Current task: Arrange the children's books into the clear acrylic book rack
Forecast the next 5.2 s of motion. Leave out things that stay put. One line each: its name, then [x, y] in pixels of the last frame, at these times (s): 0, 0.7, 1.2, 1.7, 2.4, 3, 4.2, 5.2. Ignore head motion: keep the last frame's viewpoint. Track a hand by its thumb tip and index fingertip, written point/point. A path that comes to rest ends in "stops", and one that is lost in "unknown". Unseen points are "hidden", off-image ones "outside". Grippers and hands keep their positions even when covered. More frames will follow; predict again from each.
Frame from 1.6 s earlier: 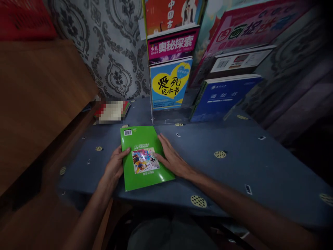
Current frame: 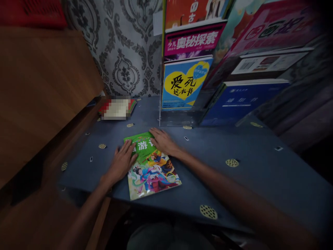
green Journey to the West book: [151, 164] [150, 163] [147, 158] [149, 162] [148, 166] [155, 154] [168, 123] [195, 55]
left hand: [135, 154]/[136, 145] [138, 151]/[138, 141] [167, 184]/[180, 179] [145, 168]/[146, 155] [134, 150]/[136, 149] [137, 139]/[142, 139] [144, 111]/[146, 112] [169, 48]/[163, 53]
right hand: [149, 139]/[147, 131] [155, 136]/[149, 130] [154, 136]/[150, 129] [155, 154]/[153, 140] [157, 156]/[158, 141] [169, 140]/[162, 138] [195, 113]/[187, 114] [266, 19]/[239, 27]

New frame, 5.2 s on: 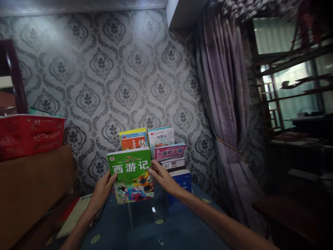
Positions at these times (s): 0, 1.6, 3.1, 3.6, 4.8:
green Journey to the West book: [132, 176] [161, 119] [160, 135] [161, 133] [158, 130]
right hand: [147, 170]/[145, 166] [173, 119]/[172, 115] [172, 133]/[171, 128] [170, 130]/[169, 129] [164, 127]/[166, 127]

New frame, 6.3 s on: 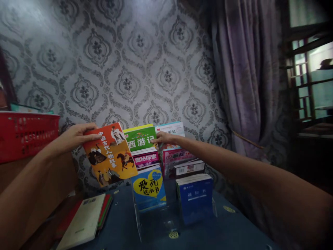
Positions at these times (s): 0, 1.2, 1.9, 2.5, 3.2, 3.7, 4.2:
orange illustrated storybook: [110, 155] [132, 169] [162, 137] [157, 140] [150, 153] [145, 181] [150, 194]
pink hidden-pictures book: [180, 156] [178, 159] [176, 162] [178, 163] [182, 155] stops
left hand: [102, 135]/[98, 139] [127, 148]/[122, 150] [155, 123]/[150, 125] [150, 126]/[146, 126] [144, 136]/[136, 138] [141, 160]/[136, 161] [144, 179]/[142, 176]
right hand: [147, 142]/[152, 144] [178, 154]/[177, 151] [179, 140]/[179, 134] [171, 140]/[169, 143] [161, 161]/[160, 158] [156, 188]/[154, 182] [160, 198]/[159, 193]

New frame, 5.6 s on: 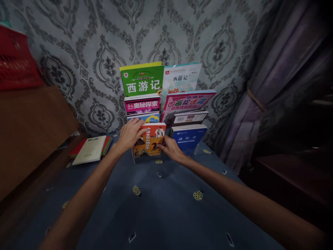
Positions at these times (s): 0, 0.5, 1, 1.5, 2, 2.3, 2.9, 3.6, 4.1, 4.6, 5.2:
orange illustrated storybook: [148, 141] [148, 147] stops
pink hidden-pictures book: [187, 103] [187, 103] [187, 103] [187, 103] [181, 107] [179, 105] stops
left hand: [147, 127]/[145, 126] [138, 135]/[137, 129] [135, 145]/[133, 146] [133, 140]/[130, 140] [132, 101]/[130, 100] [146, 97]/[146, 97] [137, 102]/[137, 103] [136, 86]/[133, 83] [135, 89]/[134, 86] [133, 97]/[133, 98] [147, 82]/[147, 84]
right hand: [157, 144]/[157, 138] [158, 149]/[157, 145] [158, 149]/[159, 146] [163, 152]/[161, 145] [189, 95]/[184, 90] [189, 88]/[186, 90] [190, 86]/[189, 86] [188, 88]/[189, 80] [189, 89]/[190, 80] [188, 91]/[192, 79] [191, 91]/[197, 80]

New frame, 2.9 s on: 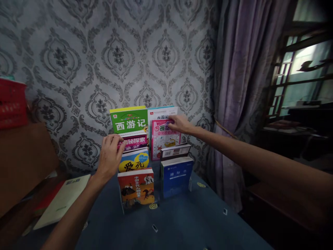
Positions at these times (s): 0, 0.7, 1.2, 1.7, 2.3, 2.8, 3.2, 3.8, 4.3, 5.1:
left hand: [124, 142]/[124, 143] [123, 126]/[121, 122] [123, 128]/[123, 124] [121, 135]/[121, 135] [133, 126]/[133, 126] [146, 130]/[146, 128] [134, 140]/[133, 135] [134, 140]/[132, 133] [132, 138]/[128, 136] [129, 138]/[127, 134]
right hand: [170, 124]/[169, 124] [169, 126]/[169, 119] [170, 127]/[170, 120] [170, 129]/[171, 119] [172, 128]/[174, 120] [176, 128]/[177, 121] [175, 129]/[174, 126] [174, 129]/[174, 127] [174, 129]/[173, 126] [180, 131]/[176, 128]

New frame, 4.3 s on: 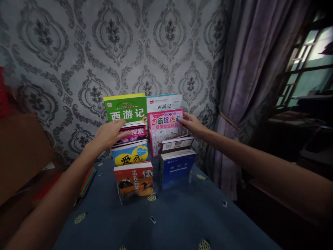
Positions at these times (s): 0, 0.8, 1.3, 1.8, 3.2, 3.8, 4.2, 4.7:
left hand: [129, 130]/[124, 127] [126, 130]/[124, 125] [151, 120]/[151, 107] [147, 119]/[152, 118] [163, 141]/[165, 141] [166, 144]/[167, 147] [166, 145]/[165, 146] [124, 150]/[128, 145]
right hand: [176, 119]/[174, 116] [182, 122]/[179, 119] [175, 121]/[172, 125] [173, 120]/[173, 127] [184, 133]/[184, 137] [183, 133]/[176, 137] [184, 134]/[175, 136] [191, 134]/[187, 138]

